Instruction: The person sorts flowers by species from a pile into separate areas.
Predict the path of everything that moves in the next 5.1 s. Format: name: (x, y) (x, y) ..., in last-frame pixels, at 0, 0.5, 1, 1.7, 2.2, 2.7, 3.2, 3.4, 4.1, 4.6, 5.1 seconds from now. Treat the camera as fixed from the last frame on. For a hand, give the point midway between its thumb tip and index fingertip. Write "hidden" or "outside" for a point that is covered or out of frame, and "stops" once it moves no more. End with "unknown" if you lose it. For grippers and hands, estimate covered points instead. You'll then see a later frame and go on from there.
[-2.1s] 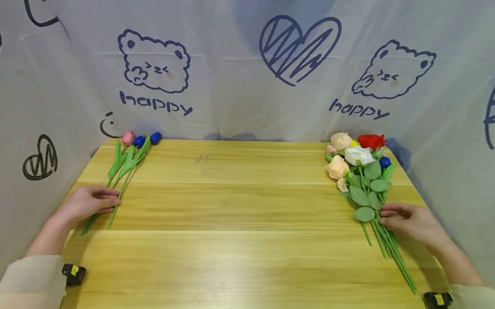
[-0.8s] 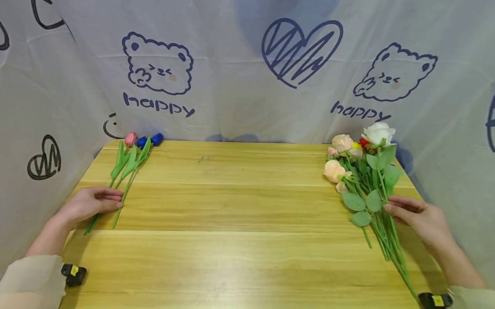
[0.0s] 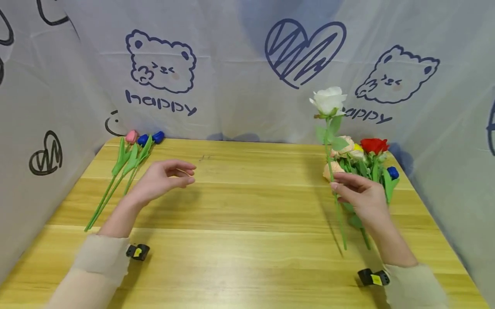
white rose: (329, 142) (283, 136) (256, 143) (258, 143) (258, 142) (237, 138) (186, 145) (168, 151) (184, 157) (220, 154) (231, 162)
left hand: (196, 173) (256, 173) (262, 171) (258, 168) (256, 167) (228, 159) (186, 161) (172, 162) (186, 168) (218, 167) (224, 174)
right hand: (325, 178) (285, 175) (266, 183) (260, 191) (266, 187) (307, 179) (350, 182) (359, 187) (357, 193) (353, 194) (351, 195)

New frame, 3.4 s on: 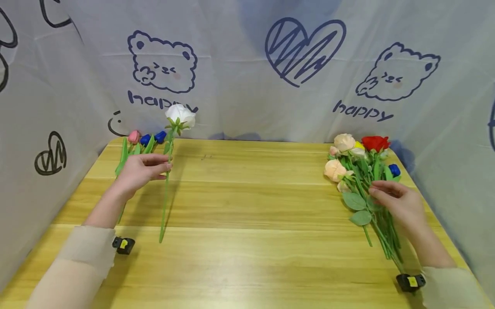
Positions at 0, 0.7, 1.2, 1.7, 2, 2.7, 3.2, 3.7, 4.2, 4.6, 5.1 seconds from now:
white rose: (170, 149) (185, 154) (222, 150) (235, 159) (239, 162) (239, 162) (229, 156) stops
peach rose: (346, 146) (346, 146) (346, 148) (347, 150) (346, 150) (347, 149) (356, 138) (343, 110) (276, 117) (247, 127) (254, 131)
left hand: (174, 162) (188, 167) (220, 166) (225, 173) (226, 175) (227, 174) (225, 164) (239, 158) (251, 164) stops
right hand: (361, 184) (358, 191) (355, 192) (352, 193) (350, 191) (348, 190) (354, 179) (343, 156) (282, 165) (258, 179) (254, 186)

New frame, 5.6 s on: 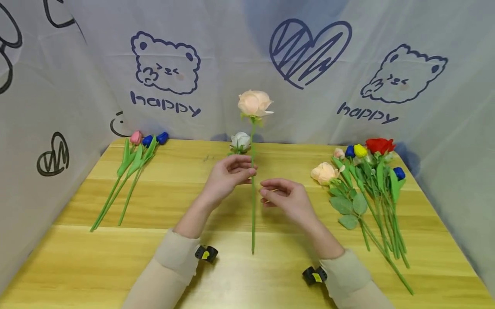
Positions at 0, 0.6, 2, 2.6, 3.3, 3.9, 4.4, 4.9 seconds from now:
peach rose: (253, 130) (223, 128) (213, 163) (226, 162) (225, 164) (224, 164) (222, 160) (222, 160)
yellow tulip: (361, 152) (361, 152) (361, 152) (362, 155) (363, 156) (372, 151) (336, 140) (283, 131)
left hand: (252, 164) (223, 157) (215, 178) (223, 180) (223, 181) (221, 181) (222, 172) (255, 166)
right hand: (260, 185) (314, 176) (385, 206) (382, 210) (381, 209) (374, 197) (338, 186) (291, 180)

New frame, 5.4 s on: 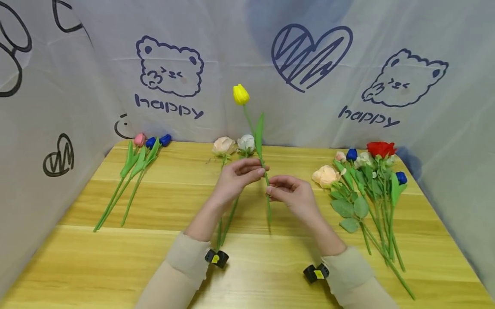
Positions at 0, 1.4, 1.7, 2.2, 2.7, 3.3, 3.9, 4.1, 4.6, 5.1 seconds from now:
yellow tulip: (254, 131) (253, 127) (238, 128) (205, 134) (156, 135) (138, 145) (141, 153) stops
left hand: (261, 167) (255, 166) (241, 165) (207, 166) (157, 167) (130, 174) (132, 182) (133, 182) stops
right hand: (266, 183) (271, 185) (293, 182) (344, 186) (387, 204) (389, 215) (385, 215) stops

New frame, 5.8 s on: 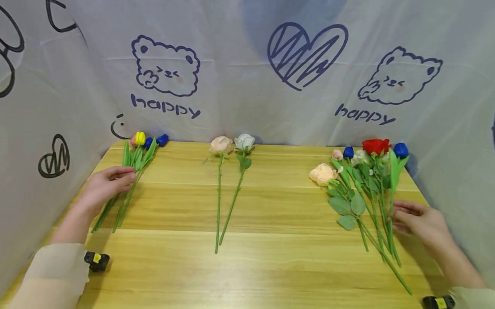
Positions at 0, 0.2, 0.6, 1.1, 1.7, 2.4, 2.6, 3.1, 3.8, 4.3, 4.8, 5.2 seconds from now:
blue tulip: (397, 168) (390, 164) (360, 155) (298, 149) (260, 148) (256, 141) (257, 141) (256, 141) (215, 136) (166, 139) (128, 144) (126, 150)
left hand: (141, 171) (155, 166) (200, 163) (260, 174) (261, 179) (256, 172) (256, 172) (255, 172) (215, 165) (167, 164) (126, 163) (124, 168)
right hand: (380, 204) (376, 200) (350, 194) (296, 192) (264, 195) (260, 201) (260, 201) (262, 200) (320, 190) (366, 197) (368, 209) (368, 209)

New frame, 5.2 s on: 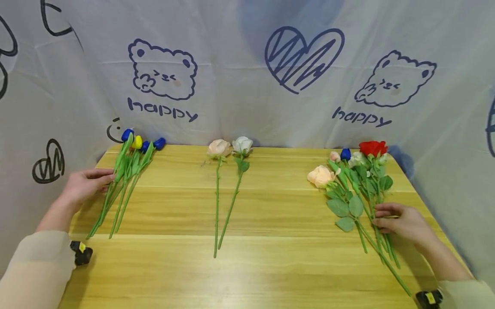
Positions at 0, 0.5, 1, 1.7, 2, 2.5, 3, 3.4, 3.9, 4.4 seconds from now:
cream rose with leaves: (360, 163) (360, 163) (360, 163) (361, 164) (363, 163) (362, 148) (321, 128) (290, 121) (280, 120) (278, 125)
left hand: (121, 172) (129, 177) (128, 178) (126, 176) (126, 170) (167, 159) (236, 164) (269, 187) (271, 196) (270, 197)
right hand: (366, 211) (368, 211) (368, 211) (370, 210) (370, 207) (363, 194) (326, 184) (292, 178) (275, 175) (273, 175)

